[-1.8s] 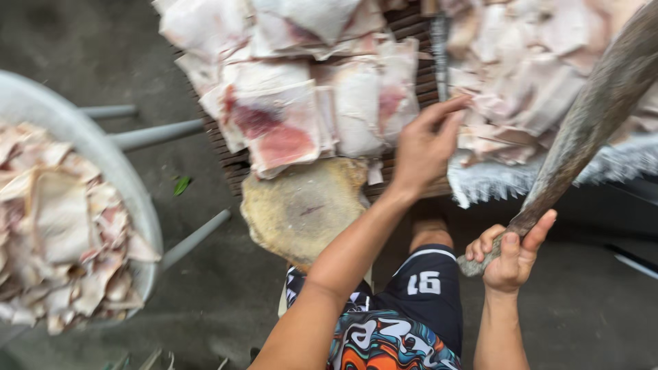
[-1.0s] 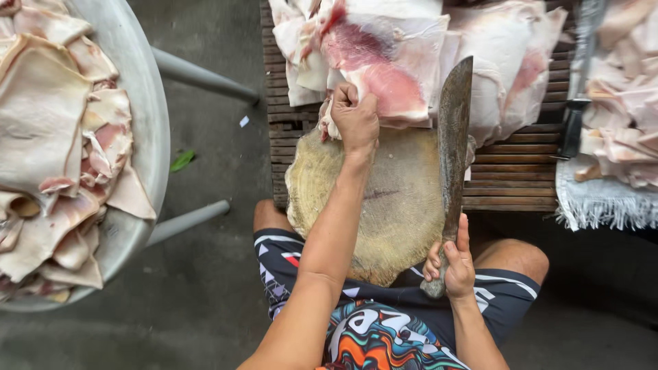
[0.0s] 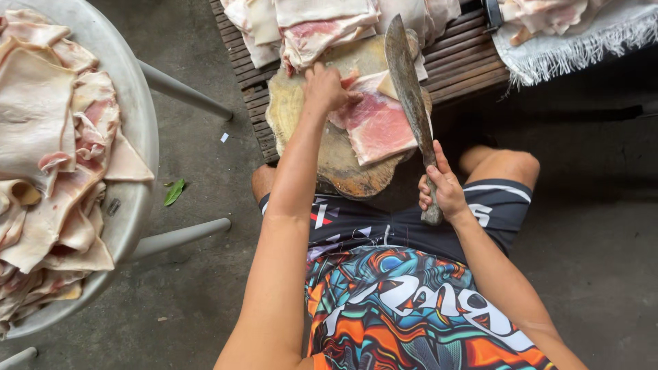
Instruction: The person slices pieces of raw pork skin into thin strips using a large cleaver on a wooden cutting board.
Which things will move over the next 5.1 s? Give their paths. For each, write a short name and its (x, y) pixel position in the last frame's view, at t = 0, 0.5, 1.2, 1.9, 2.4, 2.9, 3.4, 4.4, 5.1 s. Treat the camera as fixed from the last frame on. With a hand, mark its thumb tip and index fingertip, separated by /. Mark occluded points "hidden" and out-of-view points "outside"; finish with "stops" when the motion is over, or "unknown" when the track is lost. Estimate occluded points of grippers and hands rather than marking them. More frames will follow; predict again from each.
large cleaver: (415, 111) (415, 116) (403, 112) (369, 125) (387, 118) (385, 116) (385, 115) (379, 117) (397, 118)
pork skin slab with red meat: (378, 121) (376, 122) (383, 124) (378, 118) (377, 123) (379, 123) (383, 123) (329, 105) (336, 97)
small meat trimming: hidden hidden hidden hidden (330, 125) (339, 114) (344, 123) (353, 141) (367, 124)
left hand: (361, 100)/(337, 90) (331, 145)/(333, 146) (335, 103)/(332, 100) (295, 123)/(299, 111) (333, 121)/(328, 120) (331, 116)/(330, 106) (342, 138)/(344, 119) (337, 112)/(347, 118) (358, 89)/(364, 100)
right hand: (427, 166)/(433, 137) (431, 177)/(438, 147) (428, 191)/(431, 159) (406, 188)/(403, 159) (415, 182)/(416, 153) (413, 181)/(414, 152) (414, 178)/(413, 150) (423, 209)/(423, 175) (425, 212)/(430, 181)

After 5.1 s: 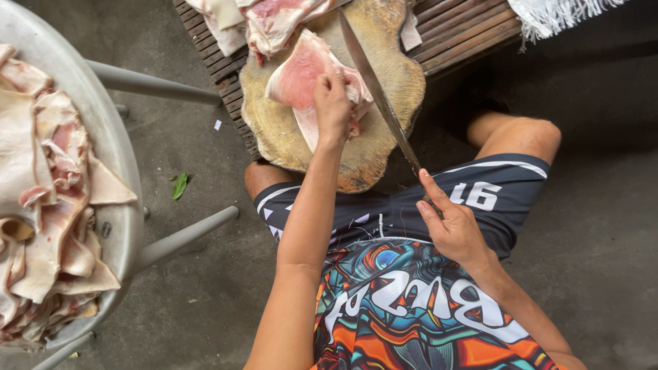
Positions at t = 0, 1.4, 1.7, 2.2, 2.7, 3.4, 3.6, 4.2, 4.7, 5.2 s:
large cleaver: (382, 103) (383, 139) (398, 121) (377, 104) (368, 105) (388, 108) (372, 95) (387, 95) (344, 103) (332, 111)
pork skin slab with red meat: (311, 84) (322, 90) (319, 86) (315, 77) (315, 81) (318, 89) (318, 89) (329, 96) (330, 124) (317, 126)
small meat trimming: (353, 108) (311, 119) (307, 126) hidden hidden (141, 150) outside outside stops
left hand: (338, 69)/(346, 80) (303, 98)/(304, 106) (305, 124)/(293, 113) (368, 128)/(337, 81) (340, 115)/(333, 118) (124, 137)/(144, 148) (22, 156)/(8, 144) (312, 96)/(305, 102) (295, 115)/(288, 104) (283, 125)/(272, 112)
right hand: (421, 207)/(424, 171) (432, 222)/(428, 188) (445, 216)/(443, 179) (418, 176)/(416, 137) (410, 168)/(407, 131) (417, 192)/(422, 153) (406, 188)/(410, 148) (408, 174)/(414, 139) (381, 180)/(378, 149) (373, 172)/(365, 144)

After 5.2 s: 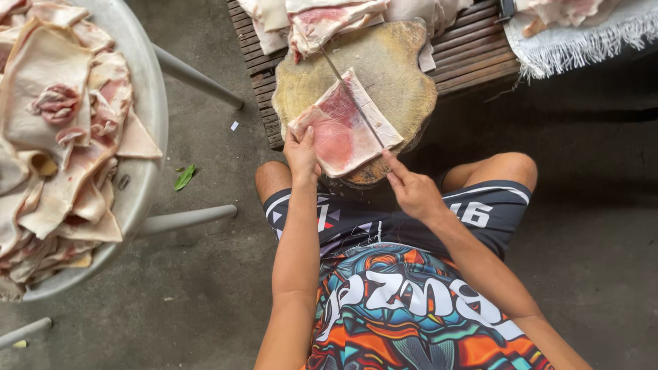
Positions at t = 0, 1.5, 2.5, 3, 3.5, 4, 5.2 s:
large cleaver: (360, 111) (393, 84) (376, 101) (362, 85) (361, 121) (333, 119) (339, 122)
pork skin slab with red meat: (342, 125) (348, 129) (348, 128) (347, 128) (346, 131) (341, 131) (363, 109)
left hand: (311, 124)/(303, 112) (318, 126)/(312, 116) (323, 121)/(323, 118) (319, 125)/(318, 120) (321, 124)/(321, 119) (308, 130)/(311, 129) (337, 124)/(339, 121)
right hand: (388, 171)/(384, 143) (422, 183)/(432, 147) (405, 173)/(406, 143) (411, 183)/(415, 151) (397, 180)/(396, 150) (377, 185)/(370, 157) (386, 187)/(382, 157)

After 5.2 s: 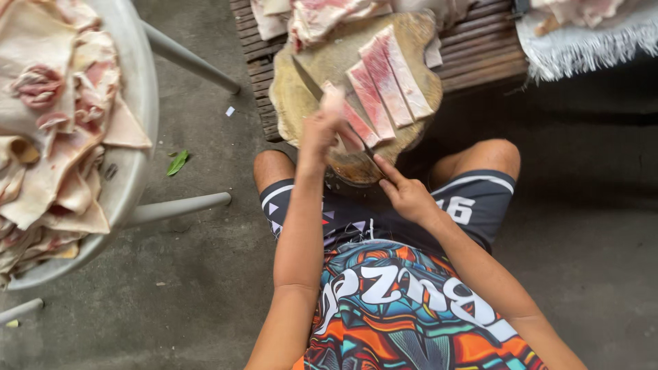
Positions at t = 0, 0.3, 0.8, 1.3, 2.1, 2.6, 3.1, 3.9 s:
large cleaver: (339, 115) (365, 118) (466, 84) (440, 93) outside (407, 94) (418, 87) (368, 100)
pork skin slab with red meat: (365, 103) (384, 89) (385, 89) (376, 83) hidden hidden hidden hidden
white pork skin slab: hidden hidden outside outside outside outside outside (346, 126)
left hand: (337, 118)/(339, 114) (301, 117)/(306, 108) (374, 141)/(427, 101) (384, 98)/(375, 91) outside (318, 9)/(283, 11) outside (310, 113)/(306, 101)
right hand: (385, 184)/(382, 154) (402, 196)/(403, 163) (451, 167)/(457, 136) (439, 161)/(447, 137) (584, 85)/(604, 46) (425, 163)/(423, 138) (433, 156)/(428, 133) (397, 175)/(394, 146)

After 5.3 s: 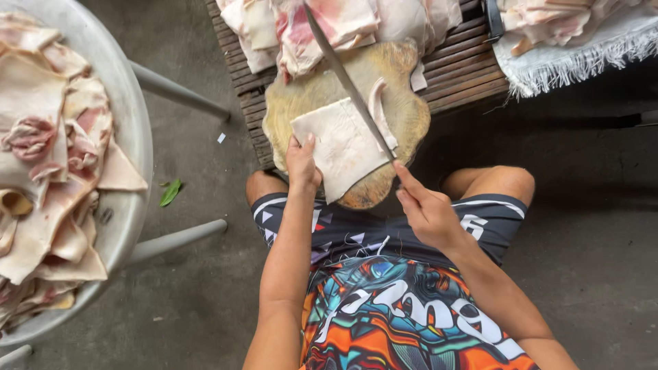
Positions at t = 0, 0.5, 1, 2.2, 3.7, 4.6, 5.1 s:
large cleaver: (357, 98) (362, 125) (372, 120) (369, 109) (341, 147) (343, 145) (462, 81)
white pork skin slab: (344, 144) (337, 148) (327, 143) (327, 145) (332, 143) (334, 147) (373, 103)
left hand: (312, 134)/(306, 121) (310, 136)/(304, 124) (296, 160)/(296, 154) (306, 163)/(299, 149) (315, 160)/(305, 151) (313, 156)/(309, 150) (414, 102)/(357, 70)
right hand: (403, 197)/(401, 161) (394, 194)/(395, 174) (402, 192)/(401, 163) (405, 193)/(405, 164) (378, 208)/(370, 183) (393, 212)/(387, 186) (454, 187)/(473, 156)

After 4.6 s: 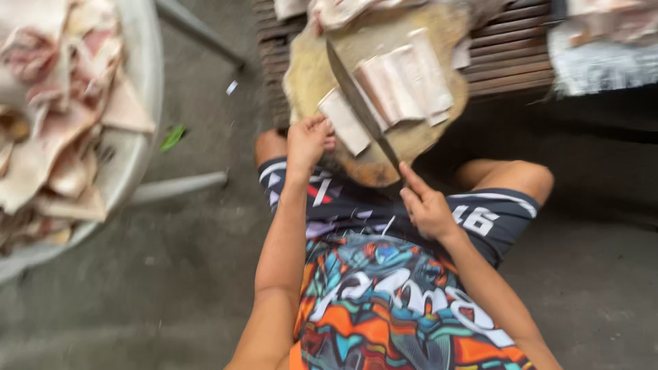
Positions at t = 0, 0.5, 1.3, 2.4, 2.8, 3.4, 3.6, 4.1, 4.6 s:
large cleaver: (365, 115) (511, 63) (425, 69) outside (480, 18) (495, 60) (428, 100) (399, 133) (380, 149)
white pork skin slab: (355, 115) (405, 74) (375, 64) hidden hidden hidden hidden hidden hidden
pale pork skin slab with pink patch: (355, 8) (355, 8) (355, 8) (355, 8) outside (406, 59) (383, 87) (392, 78) (390, 83)
left hand: (331, 122)/(327, 114) (450, 80)/(395, 32) (360, 78)/(351, 62) outside outside (358, 61)/(356, 75) (342, 96)/(343, 101) (350, 94)/(342, 94) (338, 96)/(336, 101)
right hand: (405, 193)/(403, 165) (474, 178)/(502, 148) (427, 162)/(438, 131) (592, 114)/(631, 76) (471, 132)/(491, 99) (471, 179)/(495, 148) (440, 201)/(452, 167) (428, 222)/(430, 189) (413, 228)/(412, 195)

